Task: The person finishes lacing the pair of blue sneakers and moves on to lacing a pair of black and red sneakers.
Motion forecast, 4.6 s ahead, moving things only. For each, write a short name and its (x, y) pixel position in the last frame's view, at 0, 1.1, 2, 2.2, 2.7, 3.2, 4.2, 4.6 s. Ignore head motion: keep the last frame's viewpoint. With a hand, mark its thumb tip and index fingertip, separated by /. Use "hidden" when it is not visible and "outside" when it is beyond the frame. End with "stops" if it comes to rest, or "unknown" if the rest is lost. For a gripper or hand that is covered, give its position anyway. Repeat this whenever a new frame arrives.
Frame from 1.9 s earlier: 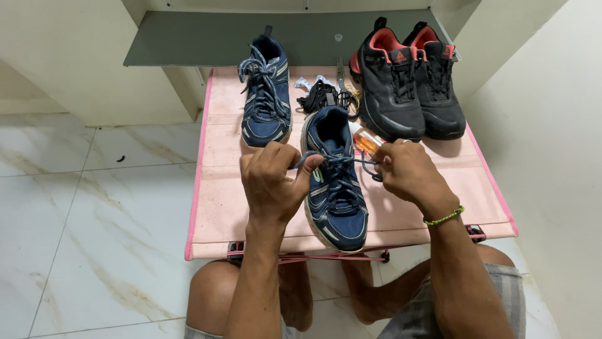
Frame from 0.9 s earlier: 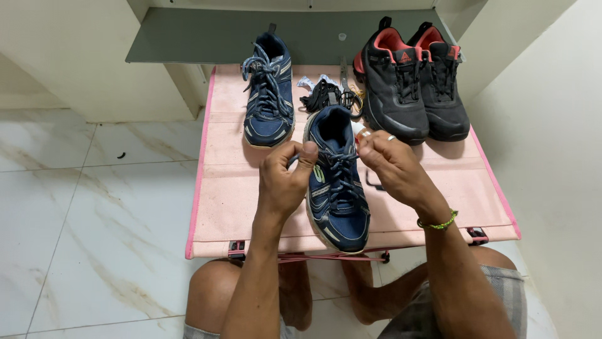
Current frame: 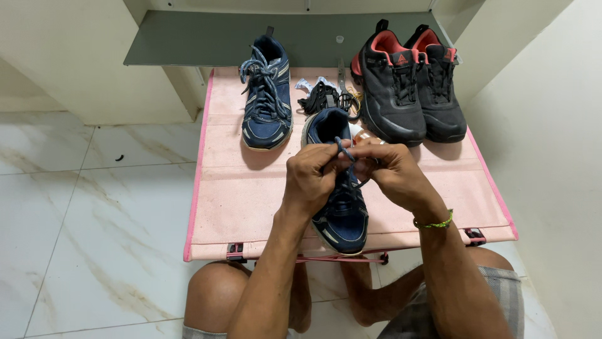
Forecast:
left hand: (351, 158)/(349, 139) (339, 150)/(320, 149) (345, 155)/(342, 150) (344, 153)/(341, 151) (337, 154)/(332, 152) (328, 147)/(326, 146) (312, 147)/(315, 152) (294, 156)/(300, 157)
right hand: (350, 165)/(341, 155) (338, 158)/(338, 149) (355, 141)/(350, 131) (353, 141)/(339, 140) (353, 140)/(342, 141) (340, 157)/(336, 154) (338, 153)/(358, 160) (359, 156)/(372, 164)

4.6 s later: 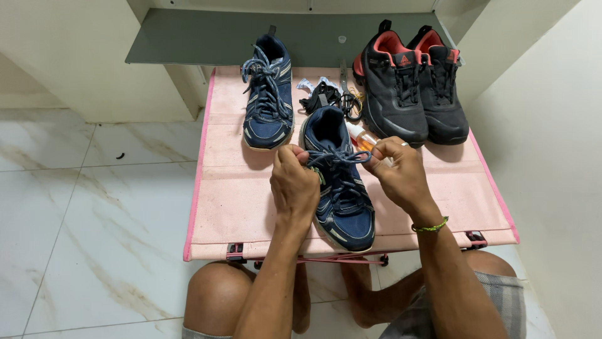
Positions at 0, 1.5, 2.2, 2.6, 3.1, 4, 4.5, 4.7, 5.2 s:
left hand: (294, 155)/(300, 157) (317, 158)/(325, 152) (323, 153)/(324, 152) (315, 150)/(318, 156) (325, 161)/(333, 148) (318, 150)/(319, 159) (313, 153)/(319, 157) (329, 154)/(326, 138) (327, 134)/(325, 145)
right hand: (359, 156)/(372, 165) (349, 160)/(354, 154) (358, 162)/(356, 158) (368, 154)/(368, 155) (355, 160)/(356, 154) (362, 154)/(355, 159) (362, 154)/(358, 159) (355, 156)/(353, 154) (343, 159)/(342, 152)

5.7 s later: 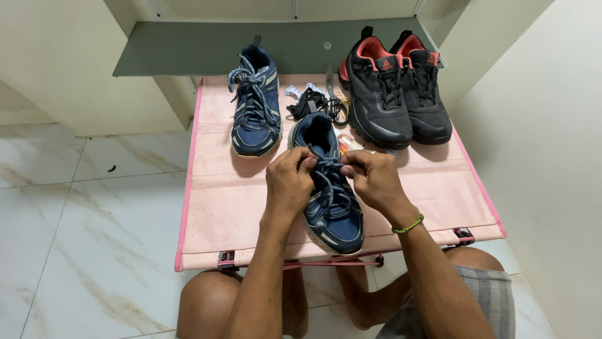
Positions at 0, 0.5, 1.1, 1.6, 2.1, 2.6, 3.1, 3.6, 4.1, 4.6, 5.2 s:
blue sneaker: (326, 186) (324, 189) (324, 190) (321, 191) (318, 189) (315, 194) (314, 194) (314, 193) stops
small spray bottle with white nozzle: (350, 146) (350, 146) (350, 146) (350, 146) (343, 141) (349, 135) (337, 139) (339, 140) (340, 140) (342, 140) (342, 164)
left hand: (316, 156)/(316, 160) (307, 156)/(308, 161) (299, 164)/(306, 164) (294, 165)/(299, 166) (293, 166)/(297, 163) (286, 165)/(292, 162) (289, 164)/(294, 163) (288, 164)/(294, 163) (289, 164)/(291, 158) stops
right hand: (339, 168)/(341, 164) (340, 166)/(338, 165) (334, 167)/(333, 163) (332, 170)/(331, 166) (344, 141)/(339, 135) (347, 149)/(350, 127) (344, 156)/(314, 112) (340, 155)/(308, 131) (342, 158)/(312, 130) (331, 160)/(345, 121) (374, 162)/(377, 158)

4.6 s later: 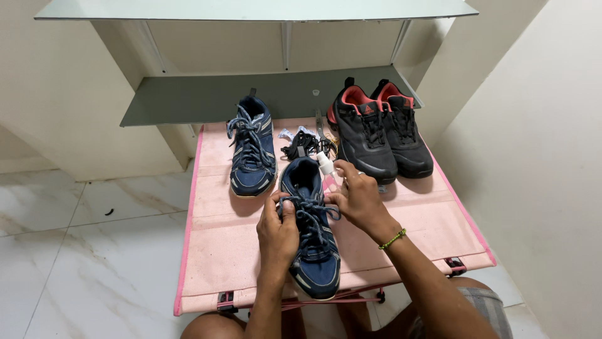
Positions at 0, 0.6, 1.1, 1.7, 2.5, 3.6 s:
small spray bottle with white nozzle: (332, 179) (334, 201) (334, 201) (334, 201) (334, 201) hidden
small white sachet: (382, 188) (382, 188) hidden hidden (306, 173) (301, 187)
left hand: (286, 201)/(288, 195) (287, 203)/(288, 196) (289, 204)/(287, 198) (288, 203)/(287, 197) (286, 200)/(287, 194) (275, 196)/(281, 193)
right hand: (324, 198)/(334, 162) (364, 197)/(367, 193) (368, 194)/(370, 197) (381, 202)/(371, 197) (317, 172)/(314, 157) (289, 229)/(304, 185)

